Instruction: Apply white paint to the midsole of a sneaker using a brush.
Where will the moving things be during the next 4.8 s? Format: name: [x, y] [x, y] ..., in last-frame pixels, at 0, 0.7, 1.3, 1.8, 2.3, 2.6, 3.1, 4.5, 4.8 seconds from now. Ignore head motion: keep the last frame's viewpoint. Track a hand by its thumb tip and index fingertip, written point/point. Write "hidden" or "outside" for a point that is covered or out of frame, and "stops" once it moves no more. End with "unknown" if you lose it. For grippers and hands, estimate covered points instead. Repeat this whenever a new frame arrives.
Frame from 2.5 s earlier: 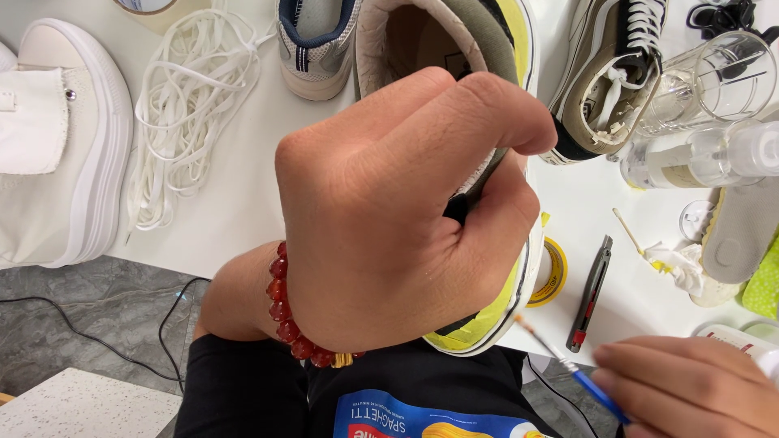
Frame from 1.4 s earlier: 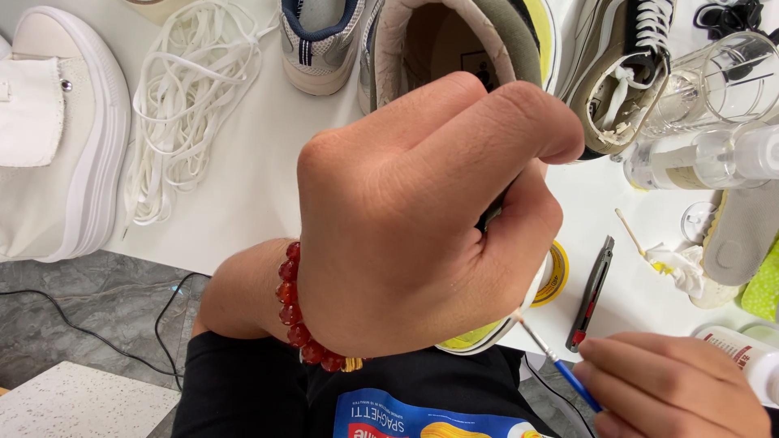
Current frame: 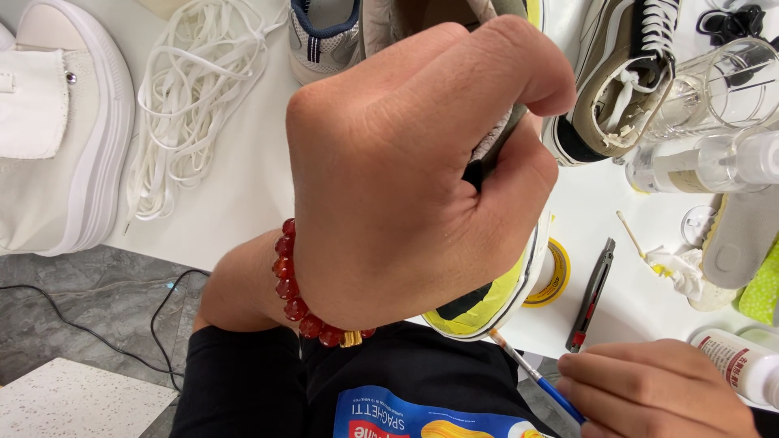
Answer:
olive and black sneaker with yellow masking tape: [487, 152] [489, 153] [493, 150] [464, 120] [463, 105] [477, 99] [438, 54] [453, 65] [450, 65]
blue-handled paintbrush: [557, 397] [612, 359] [573, 370] [546, 376] [588, 368] [556, 376] [547, 357] [587, 348] [595, 353]
left hand: [485, 127]/[533, 122] [482, 125]/[531, 125] [485, 120]/[536, 118] [470, 115]/[527, 103] [453, 121]/[500, 102] [429, 143]/[458, 129] [491, 135]/[564, 94] [522, 154]/[577, 116] [525, 146]/[575, 110]
right hand: [572, 408]/[581, 382] [618, 381]/[666, 373] [583, 390]/[605, 388] [556, 375]/[574, 374] [595, 369]/[601, 369] [578, 392]/[579, 375] [532, 396]/[567, 380] [586, 400]/[619, 374] [599, 395]/[631, 378]

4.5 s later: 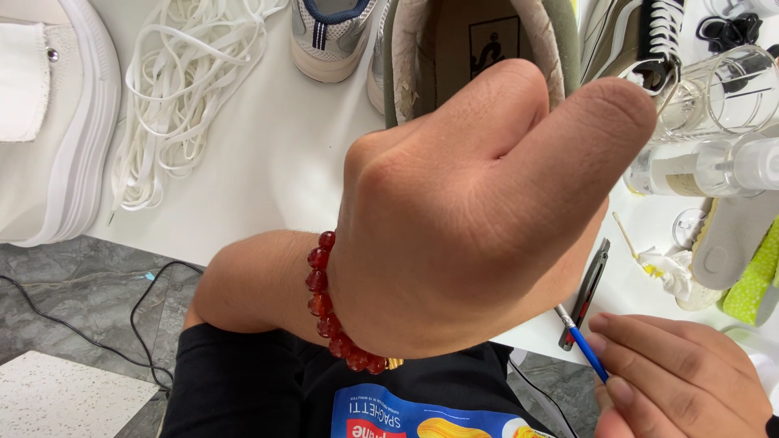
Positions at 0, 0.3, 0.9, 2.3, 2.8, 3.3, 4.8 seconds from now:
olive and black sneaker with yellow masking tape: [481, 67] [478, 67] [494, 52] [499, 130] [506, 124] [509, 123] [489, 109]
blue-handled paintbrush: [588, 353] [595, 357] [610, 363] [587, 378] [570, 378] [553, 394] [561, 390]
left hand: [546, 162]/[613, 127] [549, 153]/[612, 121] [511, 167]/[597, 133] [486, 89]/[534, 71] [464, 83]/[499, 67] [368, 181]/[374, 181] [489, 74]/[534, 59]
right hand: [587, 404]/[620, 380] [597, 399]/[630, 383] [606, 364]/[657, 379] [599, 376]/[603, 359] [584, 383]/[585, 355] [570, 387]/[568, 376] [566, 397]/[568, 379]

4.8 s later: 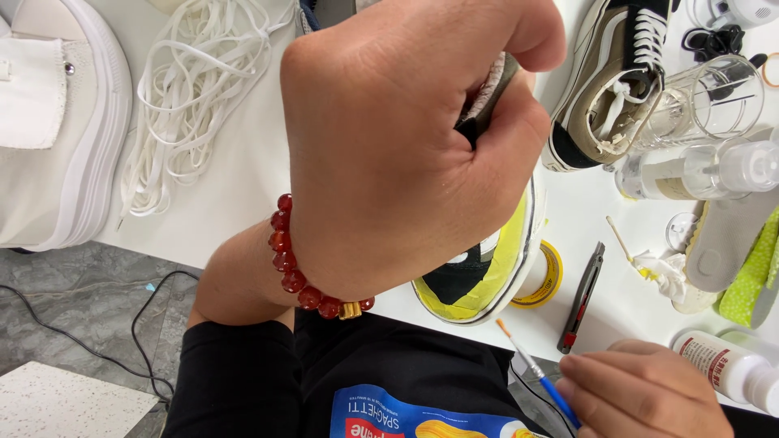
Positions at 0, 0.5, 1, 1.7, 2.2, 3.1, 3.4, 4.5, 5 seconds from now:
olive and black sneaker with yellow masking tape: [481, 122] [478, 120] [470, 102] [489, 38] [452, 55] [458, 54] [447, 43] [481, 130] [465, 106]
blue-handled paintbrush: [556, 395] [534, 369] [569, 368] [517, 358] [523, 353] [538, 341] [494, 349] [540, 391] [556, 169]
left hand: [481, 89]/[522, 76] [484, 103]/[550, 93] [479, 118]/[550, 96] [377, 202]/[387, 198] [514, 136]/[592, 84] [468, 104]/[509, 63] [446, 88]/[476, 57] outside outside
right hand: [561, 402]/[562, 384] [540, 382]/[559, 381] [576, 378]/[585, 377] [513, 391]/[539, 371] [511, 391]/[547, 365] [518, 382]/[558, 357] [481, 387]/[516, 362] [564, 405]/[577, 404] [537, 167]/[547, 164]

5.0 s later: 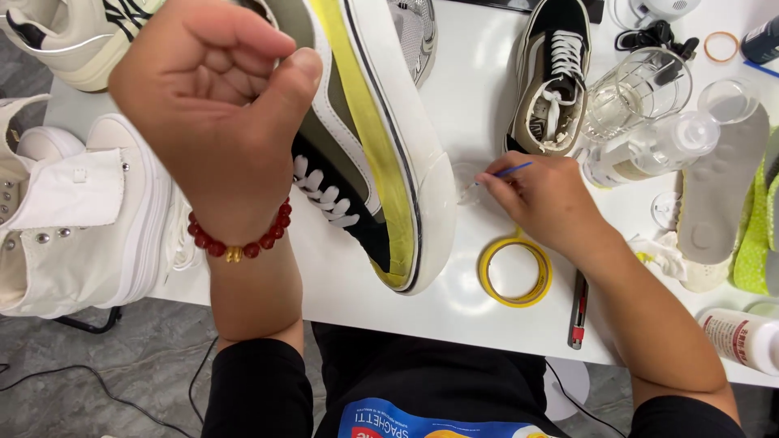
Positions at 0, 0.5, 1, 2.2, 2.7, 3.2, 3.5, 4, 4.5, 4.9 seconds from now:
olive and black sneaker with yellow masking tape: [365, 134] [364, 128] [383, 122] [402, 146] [407, 145] [413, 144] [413, 144] [418, 139] [405, 132] [399, 131]
blue-handled paintbrush: [503, 173] [513, 150] [626, 221] [565, 298] [577, 312] [583, 332] [553, 344] [560, 319] [556, 320] [575, 318]
left hand: [301, 40]/[275, 50] [290, 39]/[263, 51] [328, 25]/[306, 35] [344, 85]/[313, 85] [355, 98]/[319, 98] [363, 101]/[329, 101] [364, 103]/[327, 102] [371, 96]/[336, 97] [352, 76]/[320, 85] [348, 71]/[317, 83]
right hand: [486, 175]/[495, 171] [491, 152]/[500, 161] [690, 197]/[654, 215] [567, 335]/[595, 315] [591, 355]/[607, 333] [601, 382]/[616, 355] [557, 380]/[587, 354] [555, 349]/[584, 324] [560, 363]/[587, 338] [581, 366]/[600, 345]

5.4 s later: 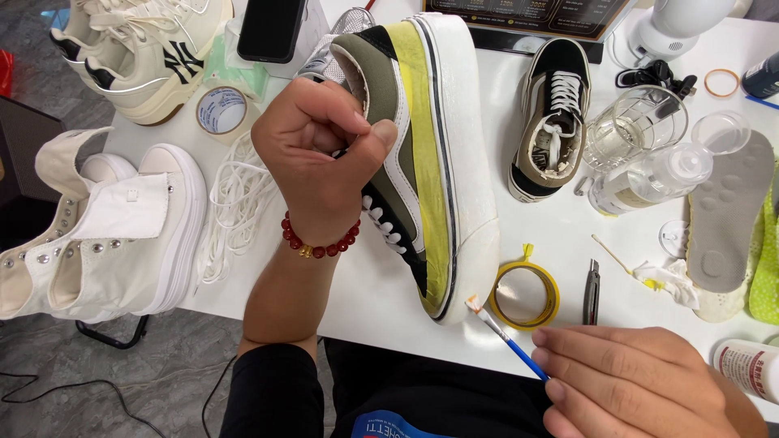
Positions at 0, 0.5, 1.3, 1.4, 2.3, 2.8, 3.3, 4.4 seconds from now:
blue-handled paintbrush: [531, 363] [546, 337] [533, 359] [539, 370] [553, 371] [556, 369] [543, 369] [617, 334]
left hand: [382, 127]/[355, 128] [391, 117]/[365, 123] [388, 139]/[359, 147] [387, 139]/[357, 144] [402, 156]/[373, 161] [384, 139]/[355, 143] [386, 129]/[359, 130] [374, 131]/[345, 132]
right hand: [538, 399]/[562, 376] [545, 366]/[566, 339] [541, 397]/[565, 366] [550, 408]/[568, 381] [568, 408]/[582, 379] [571, 409]/[589, 378] [545, 402]/[567, 371] [600, 362]/[584, 338]

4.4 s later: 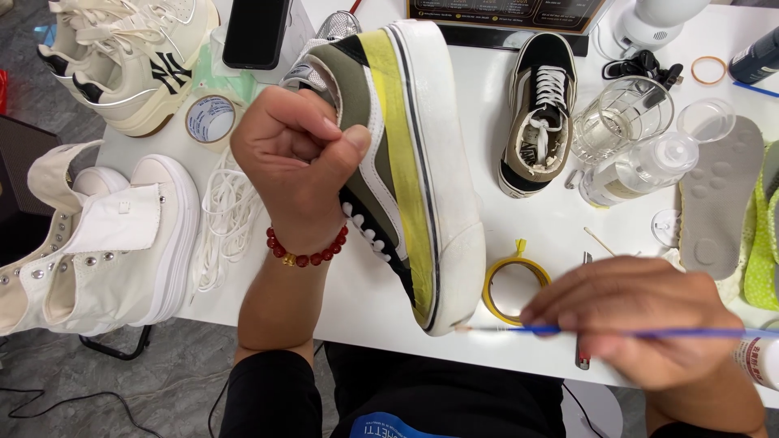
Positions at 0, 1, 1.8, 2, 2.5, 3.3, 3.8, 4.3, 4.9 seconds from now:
olive and black sneaker with yellow masking tape: [399, 170] [407, 170] [404, 173] [397, 166] [396, 158] [394, 160] [394, 164] [399, 161] [395, 152]
blue-handled paintbrush: [602, 331] [572, 346] [557, 340] [541, 366] [530, 374] [524, 343] [526, 357] [520, 347] [520, 349]
left hand: [355, 133]/[324, 136] [364, 134]/[335, 142] [359, 132]/[328, 133] [343, 116]/[315, 124] [338, 100]/[314, 105] [342, 95]/[318, 101] stops
right hand: [585, 360]/[570, 335] [581, 377]/[592, 366] [574, 388]/[585, 346] [553, 399]/[573, 372] [537, 419]/[556, 378] [531, 380]/[550, 346] [539, 399]/[561, 361] [525, 394]/[548, 351] [517, 392]/[542, 356]

